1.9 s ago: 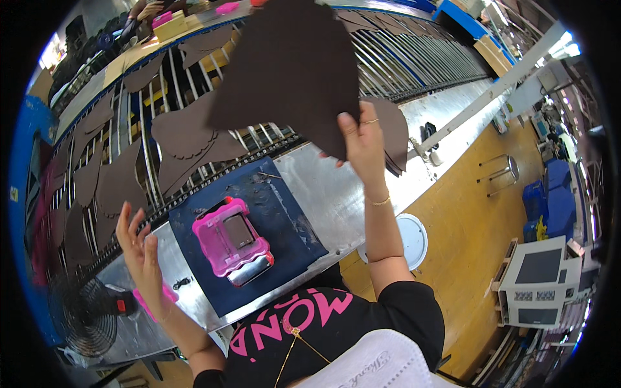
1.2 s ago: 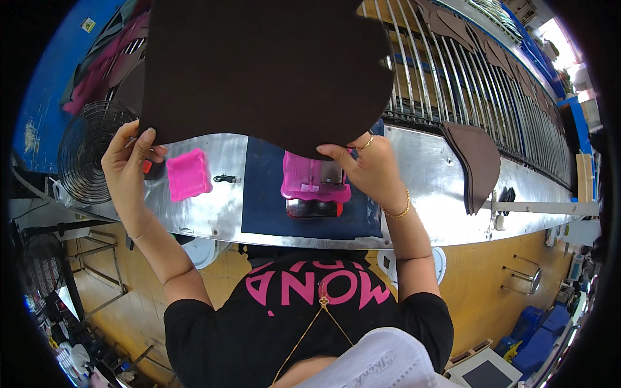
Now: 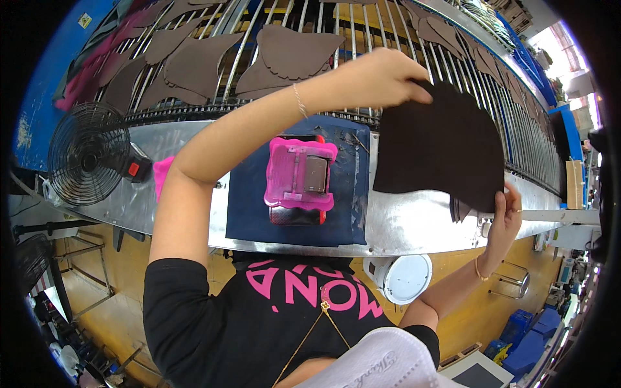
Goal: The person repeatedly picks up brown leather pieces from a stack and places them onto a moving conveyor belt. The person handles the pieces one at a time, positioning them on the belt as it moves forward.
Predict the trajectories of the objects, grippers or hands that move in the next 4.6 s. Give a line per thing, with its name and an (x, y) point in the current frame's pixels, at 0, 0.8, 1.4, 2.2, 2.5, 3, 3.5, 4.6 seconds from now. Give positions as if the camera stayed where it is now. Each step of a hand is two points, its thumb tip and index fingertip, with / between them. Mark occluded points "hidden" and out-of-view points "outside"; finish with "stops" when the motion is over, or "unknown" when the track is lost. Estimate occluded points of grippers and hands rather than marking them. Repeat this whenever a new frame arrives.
brown leather piece: (441, 147) (294, 63) (289, 61) stops
brown leather piece: hidden (459, 165) (464, 167) (334, 76) (268, 102) (410, 172) (457, 161) (240, 26)
left hand: (423, 102)/(416, 90) (263, 57)/(249, 50) (252, 69)/(245, 56) (175, 79)/(182, 72) (160, 134)/(163, 126) (286, 152)/(288, 144) (397, 139)/(444, 81) (218, 39)/(220, 41)
right hand: (501, 193)/(505, 183) (458, 196)/(470, 206) (470, 201)/(470, 208) (342, 161)/(351, 152) (329, 170)/(324, 155) (410, 208)/(413, 203) (506, 217)/(509, 212) (455, 205)/(458, 200)

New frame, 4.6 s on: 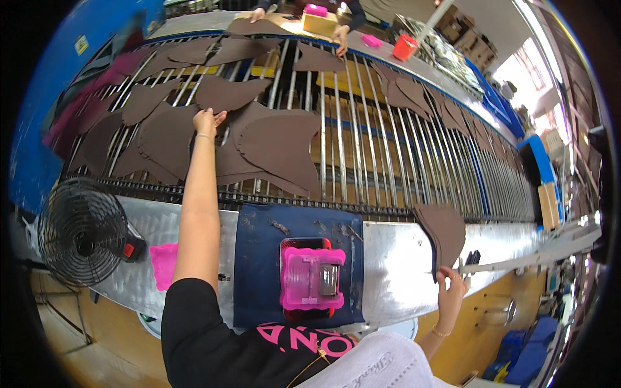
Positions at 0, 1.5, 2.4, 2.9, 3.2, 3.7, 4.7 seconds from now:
brown leather piece: (231, 92) hidden (214, 108) stops
brown leather piece: (444, 231) (395, 221) (401, 265) (449, 216) (382, 158) (350, 162) (350, 162)
left hand: (210, 106)/(210, 107) (263, 197)/(264, 194) (303, 265)/(301, 257) (370, 244)/(371, 219) (253, 224)/(250, 197) (211, 225)/(206, 201) (238, 231)/(237, 209)
right hand: (440, 275)/(443, 270) (398, 263)/(409, 245) (393, 280)/(396, 273) (460, 264)/(461, 253) (415, 183)/(415, 175) (435, 208)/(440, 205) (456, 243)/(460, 240)

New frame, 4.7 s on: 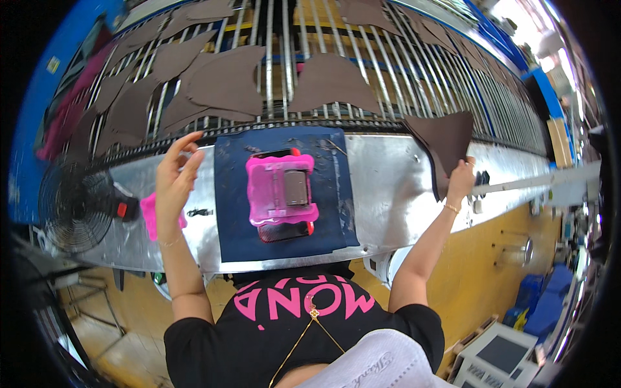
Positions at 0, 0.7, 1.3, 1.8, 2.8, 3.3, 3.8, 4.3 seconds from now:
brown leather piece: (446, 144) (245, 101) (333, 151) (431, 184) (303, 77) (293, 80) stops
brown leather piece: hidden (438, 141) (438, 141) (438, 141) (438, 141) (438, 141) (453, 146) (394, 79)
left hand: (202, 155)/(201, 135) (145, 159)/(147, 151) (227, 174)/(228, 168) (319, 184)/(317, 177) (159, 152)/(145, 129) (188, 142)/(175, 115) (180, 157)/(165, 129) (234, 145)/(221, 104)
right hand: (460, 161)/(465, 158) (298, 174)/(302, 154) (367, 190)/(368, 182) (452, 221)/(453, 219) (325, 85)/(332, 88) (449, 172)/(457, 183) (445, 173)/(457, 183) (456, 143)/(455, 139)

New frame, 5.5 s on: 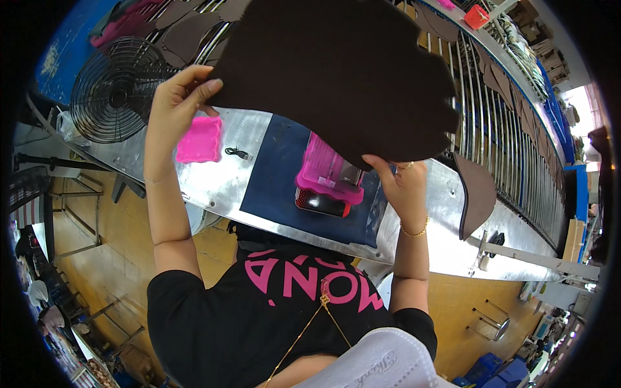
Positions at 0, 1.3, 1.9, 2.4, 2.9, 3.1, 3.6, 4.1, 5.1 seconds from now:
brown leather piece: (335, 78) (468, 103) (384, 52) (338, 27) stops
brown leather piece: (476, 192) (476, 192) (476, 192) (476, 192) (487, 189) (525, 142) (362, 30) (333, 70) (482, 207)
left hand: (220, 83)/(220, 74) (476, 63)/(482, 59) (316, 49)/(316, 7) (261, 69)/(262, 46) (281, 80)/(287, 62) (298, 79)/(302, 52) (217, 57)/(223, 43) (193, 91)/(195, 84) (458, 177)/(456, 158)
right hand: (367, 158)/(371, 151) (452, 148)/(456, 157) (382, 73)/(379, 74) (474, 201)/(482, 207) (482, 213)/(487, 218) (503, 191)/(511, 188) (390, 141)/(405, 126) (364, 161)/(366, 149) (488, 271)/(489, 267)

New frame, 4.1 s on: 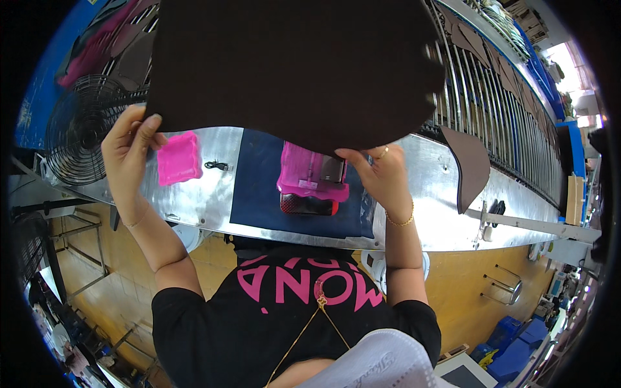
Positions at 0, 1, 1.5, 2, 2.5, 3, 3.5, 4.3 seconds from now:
brown leather piece: (291, 68) (477, 184) (389, 43) (336, 48) (285, 35) stops
brown leather piece: (470, 163) (470, 163) (470, 163) (470, 163) (474, 187) (530, 184) (386, 64) (388, 158)
left hand: (156, 119)/(157, 110) (446, 160)/(442, 138) (344, 39)/(339, 26) (306, 46)/(288, 31) (290, 53)/(280, 33) (332, 57)/(327, 32) (243, 22)/(252, 14) (275, 138)/(275, 133)
right hand: (344, 155)/(344, 142) (491, 247)/(491, 243) (477, 197)/(483, 203) (464, 187)/(477, 197) (476, 217)/(478, 222) (512, 213)/(512, 211) (414, 140)/(425, 123) (401, 192)/(404, 185)

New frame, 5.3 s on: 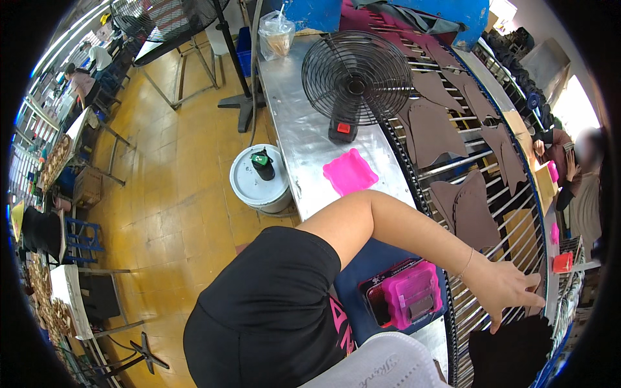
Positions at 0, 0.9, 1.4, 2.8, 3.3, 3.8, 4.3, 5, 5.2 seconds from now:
brown leather piece: (509, 354) (482, 339) (518, 272) (471, 153) stops
brown leather piece: outside outside outside outside outside (497, 300) (461, 233) (422, 377) outside
left hand: (484, 333)/(536, 302) (497, 314)/(500, 310) (503, 245)/(504, 240) (460, 132)/(451, 141) (476, 189)/(477, 190) (487, 226)/(482, 223) (417, 172)/(420, 167) (425, 311)/(430, 312) (454, 316)/(460, 316)
right hand: outside (490, 381)/(496, 376) outside outside outside (457, 344)/(479, 341) (428, 307)/(435, 300) outside outside

